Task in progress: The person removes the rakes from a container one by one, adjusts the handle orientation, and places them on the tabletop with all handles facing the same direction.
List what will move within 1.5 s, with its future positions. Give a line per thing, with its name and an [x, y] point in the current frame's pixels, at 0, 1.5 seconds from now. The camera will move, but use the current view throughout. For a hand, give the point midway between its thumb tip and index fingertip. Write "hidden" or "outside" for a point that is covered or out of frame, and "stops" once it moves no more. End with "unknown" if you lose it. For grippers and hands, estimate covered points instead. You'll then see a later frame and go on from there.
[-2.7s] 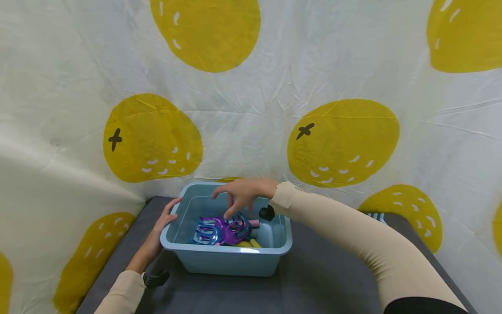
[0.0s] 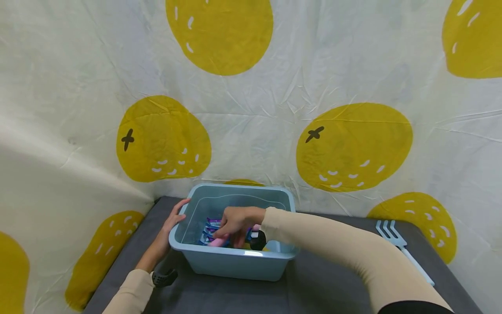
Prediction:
purple rake with pink handle: [221, 239] [250, 185]
right hand: [223, 241] [255, 195]

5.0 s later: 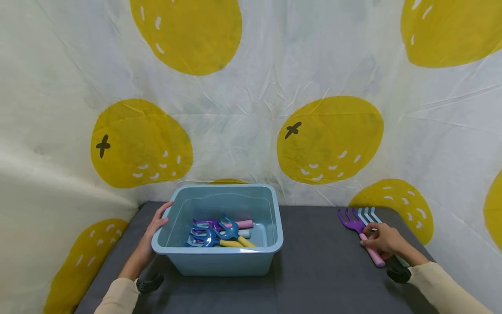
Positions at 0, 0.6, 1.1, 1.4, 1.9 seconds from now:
right hand: [369, 239] [365, 218] [348, 189] [337, 174] [311, 165]

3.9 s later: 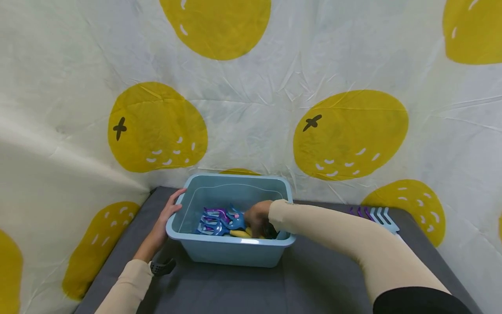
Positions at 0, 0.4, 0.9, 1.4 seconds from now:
blue rake with yellow handle: [246, 228] [241, 224] [239, 218] [257, 182]
right hand: [260, 238] [251, 232] [247, 224] [263, 191]

